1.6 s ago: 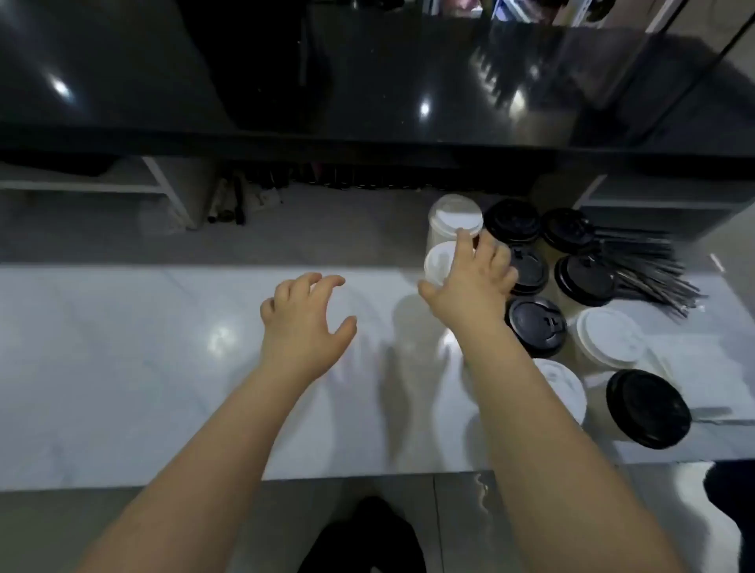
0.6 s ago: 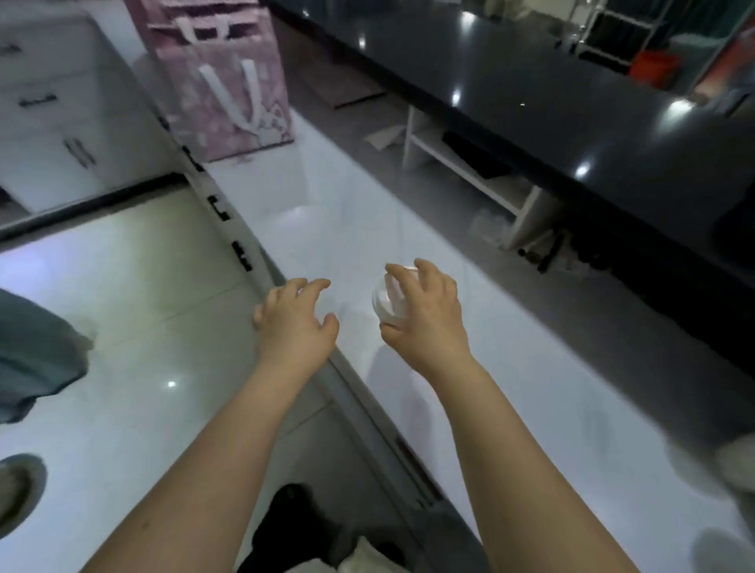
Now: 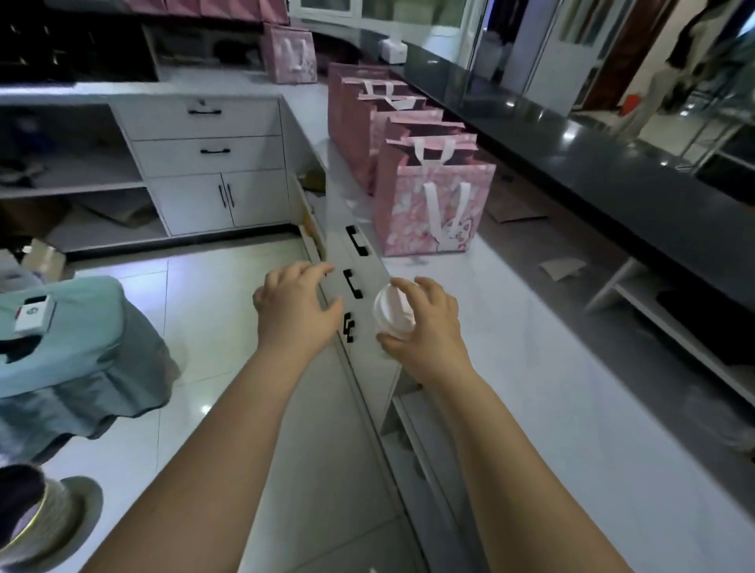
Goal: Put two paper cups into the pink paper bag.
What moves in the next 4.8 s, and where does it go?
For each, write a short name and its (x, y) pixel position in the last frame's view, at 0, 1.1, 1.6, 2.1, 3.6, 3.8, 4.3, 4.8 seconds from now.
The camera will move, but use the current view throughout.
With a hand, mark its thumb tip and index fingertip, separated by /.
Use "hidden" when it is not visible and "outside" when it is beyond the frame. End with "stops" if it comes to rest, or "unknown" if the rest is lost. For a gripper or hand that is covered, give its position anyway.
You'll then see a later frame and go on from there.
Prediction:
white paper cup with white lid: (396, 311) (473, 150) (467, 188) (486, 320) hidden hidden hidden outside
pink paper bag with white handles: (432, 201) (427, 194) (430, 190) (505, 283) outside outside outside outside
left hand: (336, 296)/(329, 266) (438, 170)/(435, 173) (438, 188)/(438, 190) (477, 283)/(475, 289) outside outside outside outside
right hand: (382, 333)/(391, 278) (458, 156)/(481, 124) (451, 200)/(476, 169) (462, 333)/(508, 306) unknown

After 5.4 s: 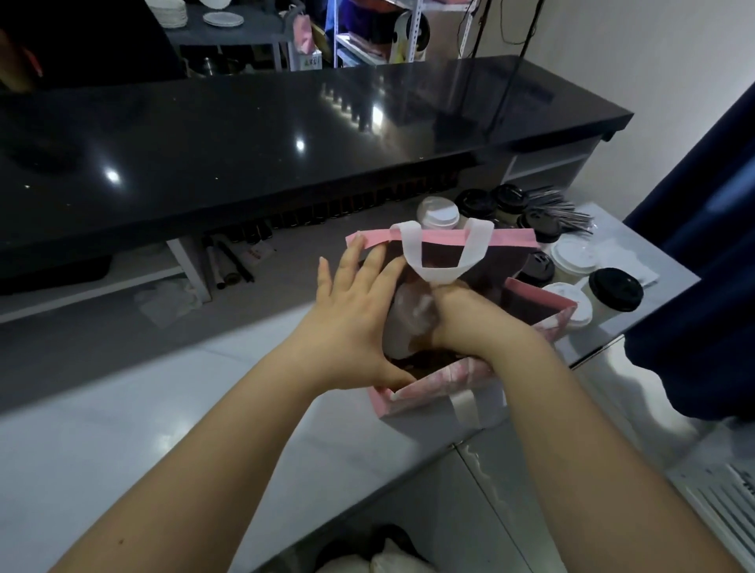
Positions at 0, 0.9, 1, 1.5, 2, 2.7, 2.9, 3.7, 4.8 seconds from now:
white paper cup with white lid: (412, 317) (400, 337) (401, 333) (394, 324) (386, 314) stops
pink paper bag with white handles: (454, 331) (437, 332) (436, 330) (405, 315) stops
white paper cup with white lid: (438, 215) (438, 215) (438, 215) (438, 215) hidden hidden hidden (431, 232) (478, 175)
left hand: (415, 375)/(404, 251) (430, 370)/(395, 258) (428, 366)/(394, 255) (382, 302)/(341, 228) (365, 261)/(348, 237) (461, 153)/(451, 140) (460, 159)/(453, 139) (435, 216)/(441, 194) (432, 196)/(436, 163)
right hand: (408, 349)/(412, 290) (387, 372)/(372, 309) (391, 364)/(372, 307) (356, 326)/(337, 281) (405, 279)/(393, 250) (513, 210)/(503, 189) (510, 193)/(497, 169) (443, 231)/(424, 194) (483, 197)/(479, 136)

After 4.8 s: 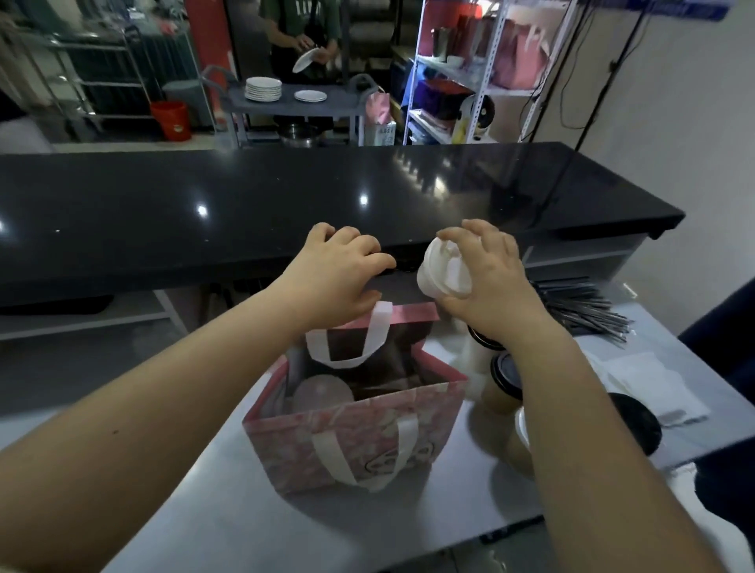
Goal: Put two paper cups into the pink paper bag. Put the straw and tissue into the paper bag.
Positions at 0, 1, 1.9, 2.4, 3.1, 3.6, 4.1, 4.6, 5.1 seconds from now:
white paper cup with white lid: (445, 271) (365, 362) (383, 399) (373, 407) (387, 399) stops
left hand: (381, 289)/(394, 255) (356, 416)/(365, 299) (359, 465)/(343, 320) (367, 473)/(346, 331) (348, 375)/(351, 334) (456, 398)/(445, 361) outside outside (673, 349)/(658, 325)
right hand: (441, 296)/(441, 234) (347, 387)/(346, 309) (391, 420)/(366, 360) (355, 434)/(361, 371) (373, 384)/(358, 346) (487, 413)/(479, 378) outside outside (699, 362)/(683, 347)

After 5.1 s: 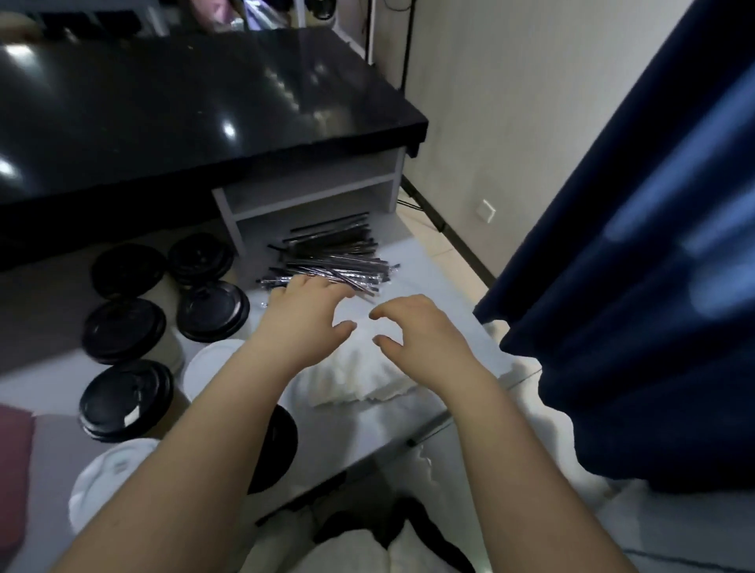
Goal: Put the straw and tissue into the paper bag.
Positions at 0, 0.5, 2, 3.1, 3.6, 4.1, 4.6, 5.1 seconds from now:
pink paper bag with white handles: (14, 479) (14, 479) (14, 479) (14, 479) (14, 479) outside stops
bunch of wrapped black straws: hidden (332, 270) (184, 295) hidden hidden hidden hidden hidden
left hand: (356, 318)/(354, 284) (322, 290)/(305, 271) (190, 350)/(163, 325) outside outside outside outside outside
right hand: (377, 333)/(370, 312) (357, 276)/(349, 259) (210, 309)/(224, 307) outside outside outside outside outside

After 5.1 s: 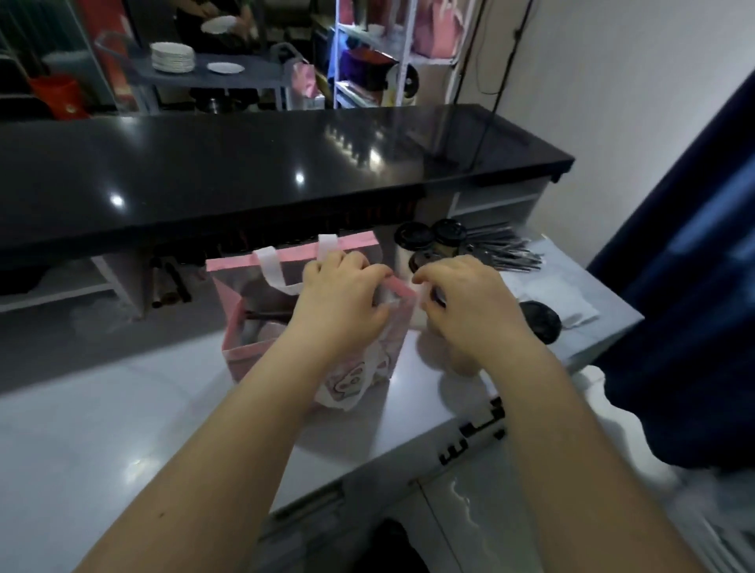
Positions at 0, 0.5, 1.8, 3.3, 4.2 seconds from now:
left hand: (390, 295)/(389, 264) (562, 353)/(564, 326) (549, 282)/(541, 269) (562, 298)/(543, 284) (543, 342)/(521, 318)
right hand: (426, 298)/(417, 278) (612, 356)/(603, 339) (579, 288)/(567, 278) (564, 289)/(565, 275) (576, 288)/(582, 277)

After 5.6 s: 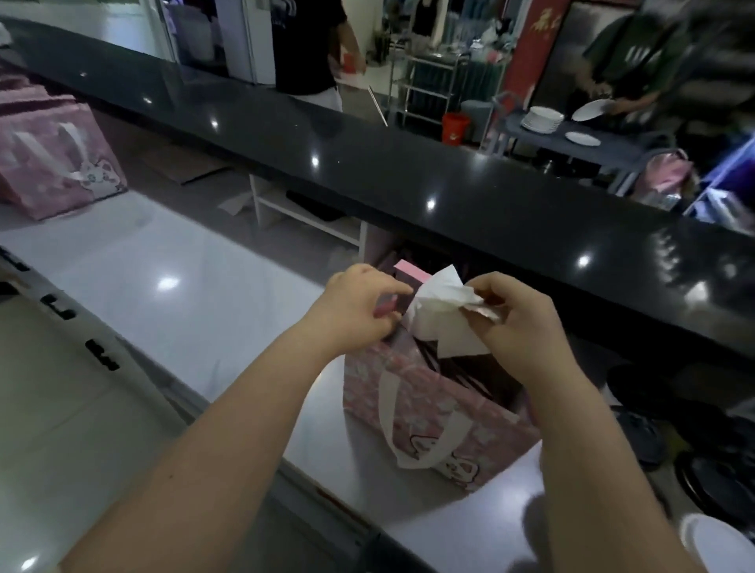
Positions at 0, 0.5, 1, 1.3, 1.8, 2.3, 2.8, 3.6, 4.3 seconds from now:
pink paper bag with white handles: (434, 396) (434, 372) (432, 377) (432, 377) (437, 369) (441, 366) (441, 365) (424, 384) (413, 384)
white tissue: (448, 312) (447, 335) (426, 352) (426, 352) hidden hidden hidden hidden hidden
left hand: (396, 314)/(409, 285) (417, 343)/(438, 264) (414, 310)/(434, 274) (364, 326)/(384, 281) (382, 356)/(394, 328) (394, 320)/(397, 307) (417, 312)/(413, 298) (384, 326)/(386, 301) (368, 324)/(374, 305)
right hand: (462, 311)/(459, 295) (477, 357)/(454, 327) (502, 353)/(497, 330) (539, 422)/(551, 392) (493, 402)/(498, 394) (515, 381)/(519, 374) (510, 361)/(516, 340) (501, 373)/(522, 343) (496, 368)/(501, 355)

